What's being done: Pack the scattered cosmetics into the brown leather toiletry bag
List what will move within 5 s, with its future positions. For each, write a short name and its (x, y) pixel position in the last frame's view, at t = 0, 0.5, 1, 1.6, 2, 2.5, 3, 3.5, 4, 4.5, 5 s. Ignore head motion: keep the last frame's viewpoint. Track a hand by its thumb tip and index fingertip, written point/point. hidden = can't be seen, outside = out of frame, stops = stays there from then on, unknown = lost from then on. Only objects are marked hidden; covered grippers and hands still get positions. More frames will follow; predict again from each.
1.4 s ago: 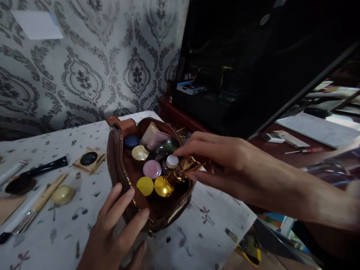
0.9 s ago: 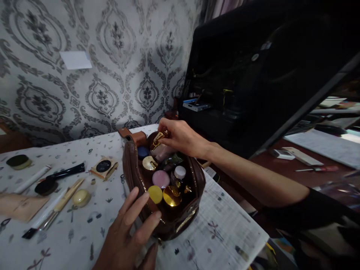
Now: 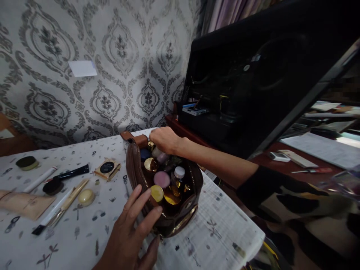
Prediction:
left hand: (147, 226)/(161, 207) (147, 227)/(160, 209) (147, 227)/(160, 207) (147, 217)/(164, 201) (138, 218)/(153, 205) (80, 204)/(75, 186) (64, 206)/(60, 195) (66, 209)/(67, 202) (48, 191)/(47, 180) (61, 182)/(66, 175) (62, 184)/(67, 177)
right hand: (156, 143)/(154, 141) (155, 149)/(153, 150) (154, 142)/(148, 145) (184, 155)/(178, 148) (194, 170)/(184, 155) (172, 256)/(156, 263) (93, 228)/(79, 227) (101, 225)/(87, 227) (101, 225)/(89, 229) stops

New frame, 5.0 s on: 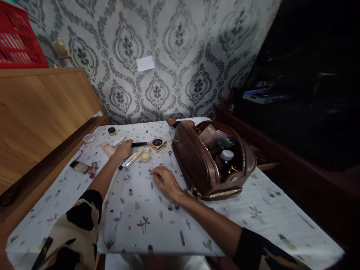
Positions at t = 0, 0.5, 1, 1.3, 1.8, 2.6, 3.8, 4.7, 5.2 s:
black tube with silver cap: (138, 144) (126, 134) (134, 166) (130, 165) (138, 188) (147, 179) (146, 160) (290, 191) (341, 178)
left hand: (131, 147)/(133, 144) (122, 141)/(121, 139) (127, 170)/(127, 168) (125, 168)/(123, 167) (132, 197)/(135, 182) (138, 178)/(136, 178) (160, 163)/(157, 161) (212, 179)/(214, 148) (198, 175)/(214, 158)
right hand: (156, 177)/(149, 176) (156, 177)/(149, 176) (156, 177)/(149, 176) (156, 176)/(149, 176) (154, 176)/(149, 175) (148, 170)/(149, 175) (160, 178)/(158, 170) (328, 203)/(329, 186) outside

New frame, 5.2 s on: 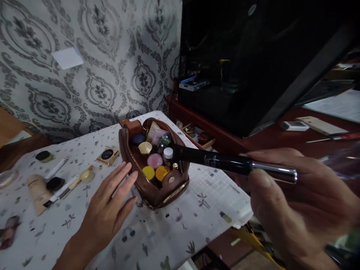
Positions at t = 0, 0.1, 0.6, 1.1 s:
black tube with silver cap: (232, 164) (221, 161) (200, 153) (153, 125)
right hand: (251, 167)/(249, 154) (232, 166)/(235, 153) (204, 158)/(207, 145) (155, 118)/(155, 113)

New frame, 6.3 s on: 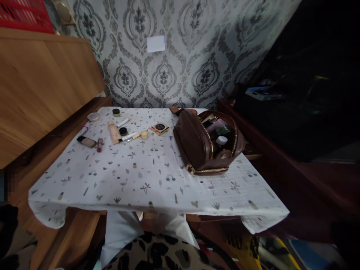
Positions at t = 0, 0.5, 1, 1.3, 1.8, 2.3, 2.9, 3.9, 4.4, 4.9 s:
slim beige tube with silver cap: (134, 137) (134, 137) (134, 137) (145, 129) (137, 136) (141, 144) (153, 154) (157, 150) (157, 144) (161, 140)

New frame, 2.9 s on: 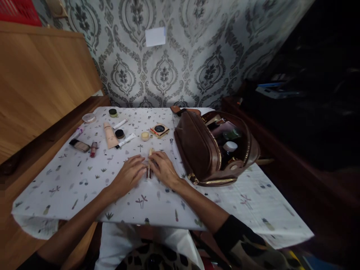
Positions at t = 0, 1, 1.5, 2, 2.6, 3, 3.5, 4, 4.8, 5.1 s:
slim beige tube with silver cap: (150, 163) (155, 158) (155, 152) (159, 148) (167, 137) (159, 142) (150, 142) (148, 143) stops
left hand: (143, 170)/(147, 168) (145, 151)/(142, 152) (140, 144)/(137, 148) (140, 145)/(138, 147) (140, 135)/(145, 139) (143, 138)/(142, 143) (139, 137)/(138, 143) (139, 138)/(140, 142) stops
right hand: (150, 162)/(146, 159) (150, 160)/(151, 155) (155, 154)/(156, 149) (162, 150)/(160, 147) (170, 144)/(169, 139) (163, 148)/(163, 143) (161, 145)/(161, 145) (163, 143)/(163, 146) (166, 141)/(165, 146) (163, 143)/(164, 154)

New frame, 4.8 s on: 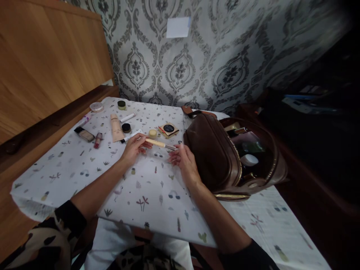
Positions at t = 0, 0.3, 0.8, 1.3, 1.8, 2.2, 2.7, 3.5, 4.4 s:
slim beige tube with silver cap: (160, 144) (161, 146) (160, 145) (162, 145) (183, 146) (278, 158) (333, 154) (242, 140) (243, 129)
brown leather toiletry bag: (233, 157) (233, 157) (233, 157) (233, 157) (233, 157) (233, 157) (239, 162) (240, 161) (248, 162)
left hand: (148, 136)/(148, 139) (150, 137)/(149, 139) (149, 137)/(149, 139) (153, 140)/(153, 136) (167, 144)/(162, 142) (232, 159)/(227, 156) (228, 166)/(246, 157) (216, 171)/(240, 164) (220, 171)/(241, 164)
right hand: (177, 143)/(174, 147) (174, 145)/(173, 156) (170, 148)/(173, 152) (175, 147)/(176, 148) (214, 154)/(209, 147) outside/(349, 146) outside (252, 139)/(249, 139) (253, 139)/(244, 138)

